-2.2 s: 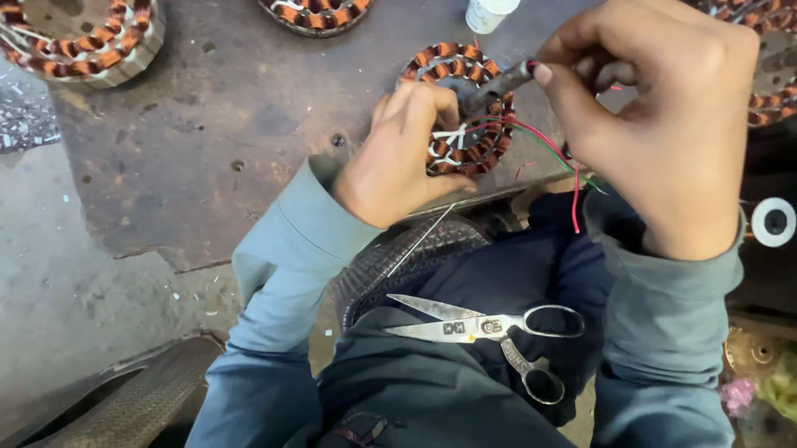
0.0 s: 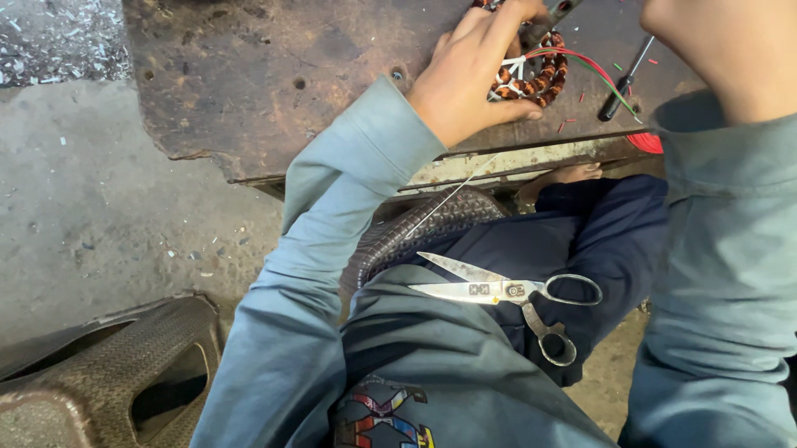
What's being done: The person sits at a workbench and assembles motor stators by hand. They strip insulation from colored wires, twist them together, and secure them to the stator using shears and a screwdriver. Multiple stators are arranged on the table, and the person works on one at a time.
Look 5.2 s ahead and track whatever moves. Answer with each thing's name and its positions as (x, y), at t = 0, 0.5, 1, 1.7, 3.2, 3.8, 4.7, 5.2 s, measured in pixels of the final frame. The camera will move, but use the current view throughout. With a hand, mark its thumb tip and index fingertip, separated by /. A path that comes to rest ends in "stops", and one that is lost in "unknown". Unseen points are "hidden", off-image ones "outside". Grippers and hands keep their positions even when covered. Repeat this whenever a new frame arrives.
copper-wound stator with shaft: (526, 56) (529, 59) (516, 52) (528, 55) (527, 24) (552, 31) (563, 3) outside
red and green lead wires: (592, 65) (592, 65) (592, 65) (592, 65) (562, 66) (587, 73) (574, 19) (567, 21)
left hand: (534, 114)/(541, 8) (538, 89)/(525, 16) (512, 52)/(489, 51) (517, 73)/(501, 58) (494, 41)/(487, 22) (504, 54)/(515, 21) (509, 52)/(520, 30) (513, 70)/(532, 39)

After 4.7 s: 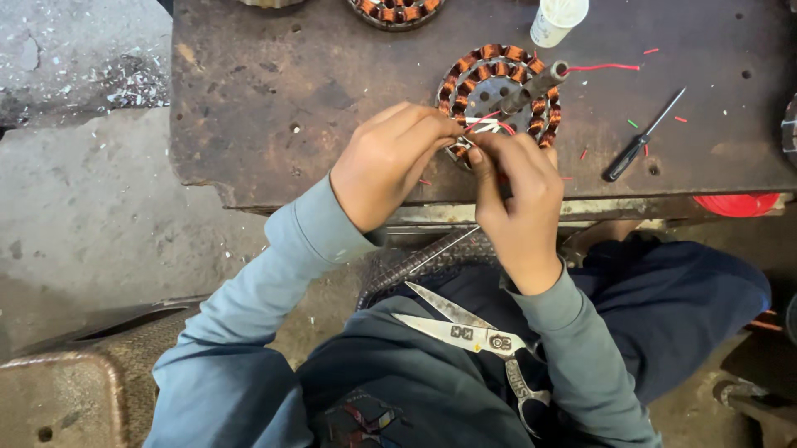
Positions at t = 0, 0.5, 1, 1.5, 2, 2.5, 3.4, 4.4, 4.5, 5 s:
red and green lead wires: (501, 127) (494, 130) (487, 145) (472, 150) (466, 147) hidden hidden hidden hidden hidden
left hand: (444, 147)/(451, 131) (447, 164)/(458, 142) (441, 177)/(464, 151) (441, 183)/(456, 159) (454, 149)/(444, 134) (458, 140)/(459, 119) (466, 144)/(467, 144) (445, 158)/(443, 131) (435, 169)/(444, 136) (445, 164)/(448, 168)
right hand: (476, 152)/(481, 144) (474, 158)/(480, 150) (477, 171)/(477, 157) (465, 171)/(464, 145) (460, 159)/(467, 143) (458, 156)/(466, 148) (465, 158)/(471, 147) (459, 157)/(467, 150) (456, 158)/(465, 149) (455, 169)/(457, 160)

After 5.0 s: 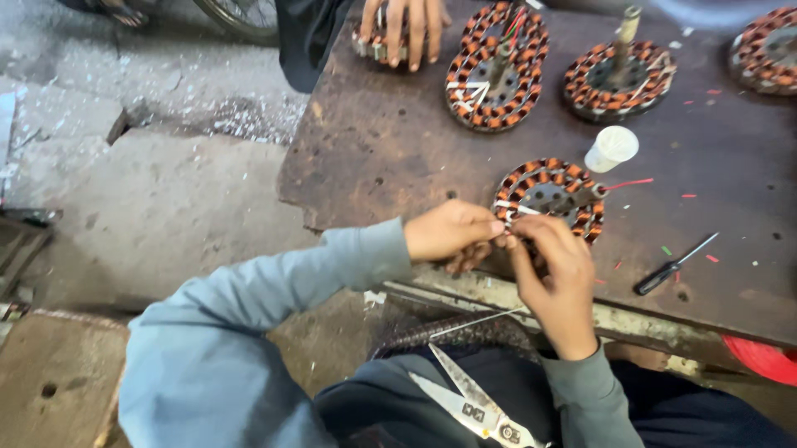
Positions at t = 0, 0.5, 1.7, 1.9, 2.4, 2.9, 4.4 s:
left hand: (500, 235)/(501, 240) (497, 231)/(495, 230) (498, 240)/(505, 225) (506, 239)/(510, 233) (500, 243)/(506, 229) (503, 240)/(499, 223) (515, 231)/(509, 235)
right hand: (511, 239)/(514, 232) (509, 243)/(517, 235) (514, 240)/(521, 232) (516, 242)/(520, 232) (517, 240)/(523, 233) (517, 243)/(522, 234) (524, 246)/(529, 237)

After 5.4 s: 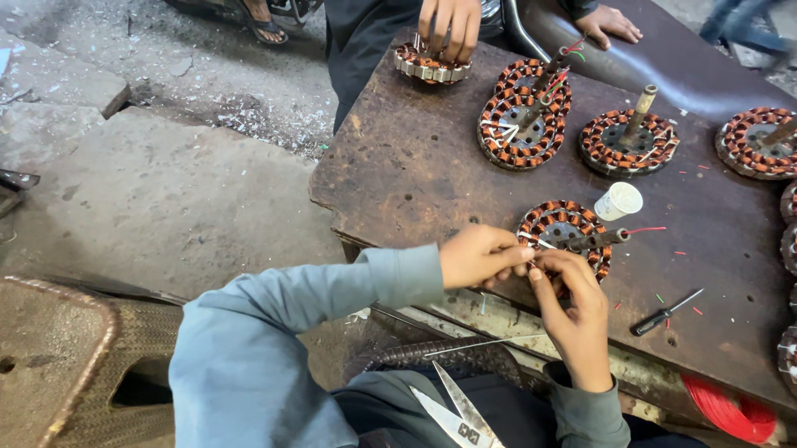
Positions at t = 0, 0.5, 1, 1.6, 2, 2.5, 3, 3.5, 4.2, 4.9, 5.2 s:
left hand: (529, 258)/(519, 264) (525, 273)/(527, 260) (527, 262)/(522, 260) (519, 273)/(529, 261) (518, 266)/(528, 259) (517, 270)/(528, 263) (520, 265)/(527, 259) (520, 260)/(521, 256) stops

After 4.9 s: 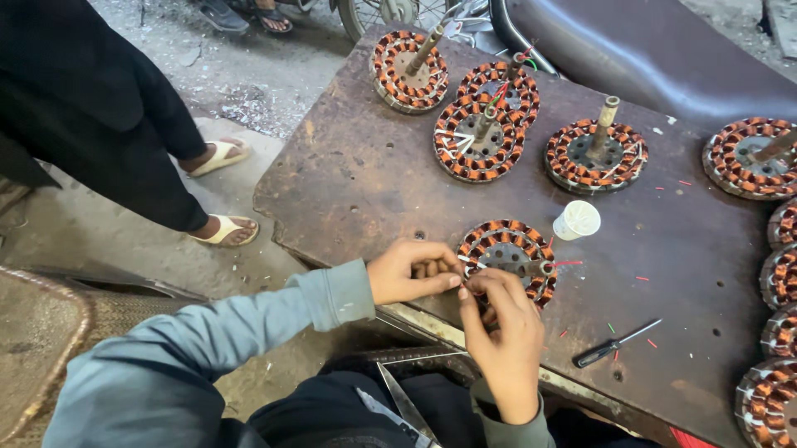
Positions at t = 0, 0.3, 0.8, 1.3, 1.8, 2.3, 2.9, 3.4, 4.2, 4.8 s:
copper-wound stator with shaft: (507, 264) (506, 268) (507, 266) (503, 266) (506, 262) (498, 270) (508, 282) (508, 280) (505, 275) (503, 274)
long red wire: (568, 263) (568, 263) (568, 263) (568, 263) (568, 263) (557, 259) (589, 283) (620, 302) (603, 299) (598, 298)
red and green lead wires: hidden hidden hidden hidden (468, 282) (480, 305) (491, 315) (481, 300) (485, 289) (483, 288)
left hand: (453, 284)/(459, 276) (455, 282)/(459, 276) (453, 286)/(460, 278) (455, 283)/(459, 277) (451, 274)/(456, 269) (444, 263)/(452, 260) (489, 284)/(488, 260) (493, 273)/(490, 264) (486, 270)/(494, 261) (490, 268)/(493, 256)
right hand: (465, 293)/(472, 284) (464, 292)/(472, 286) (466, 294)/(474, 287) (464, 293)/(472, 287) (472, 290)/(485, 279) (543, 252)/(550, 252) (587, 279)/(583, 285) (625, 298)/(603, 293) (640, 306)/(613, 308) (635, 310)/(614, 313)

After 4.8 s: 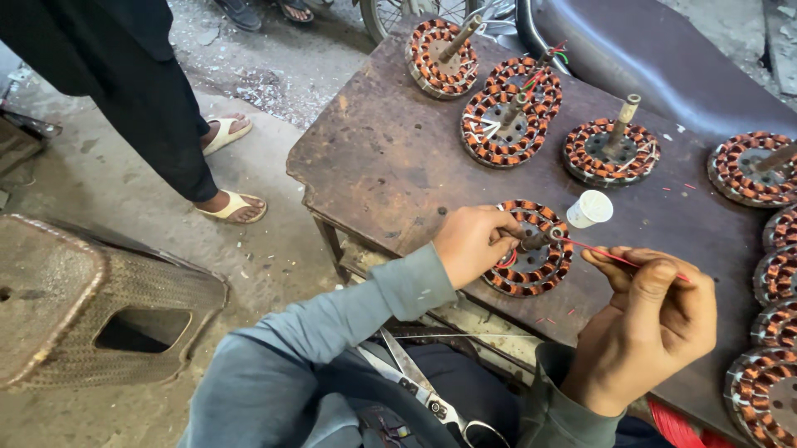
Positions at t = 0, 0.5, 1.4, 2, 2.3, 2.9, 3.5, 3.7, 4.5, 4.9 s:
long red wire: (625, 260) (631, 260) (605, 235) (600, 245) (616, 255) (633, 252) (675, 269) (679, 276) (693, 294) (689, 297)
left hand: (515, 242)/(518, 231) (510, 239)/(518, 227) (512, 237)/(526, 220) (512, 238)/(526, 214) (510, 237)/(524, 215) (517, 234)/(528, 215) (519, 251)/(526, 230) (515, 243)/(526, 228) (512, 260)/(520, 238) (508, 258)/(519, 242)
right hand: (665, 263)/(643, 269) (667, 267)/(645, 268) (548, 224)/(551, 219) (563, 225)/(559, 222) (571, 226)/(568, 226) (601, 234)/(587, 241) (632, 245)/(616, 257) (640, 251)/(626, 261) (662, 267)/(645, 272) (657, 270)/(642, 274)

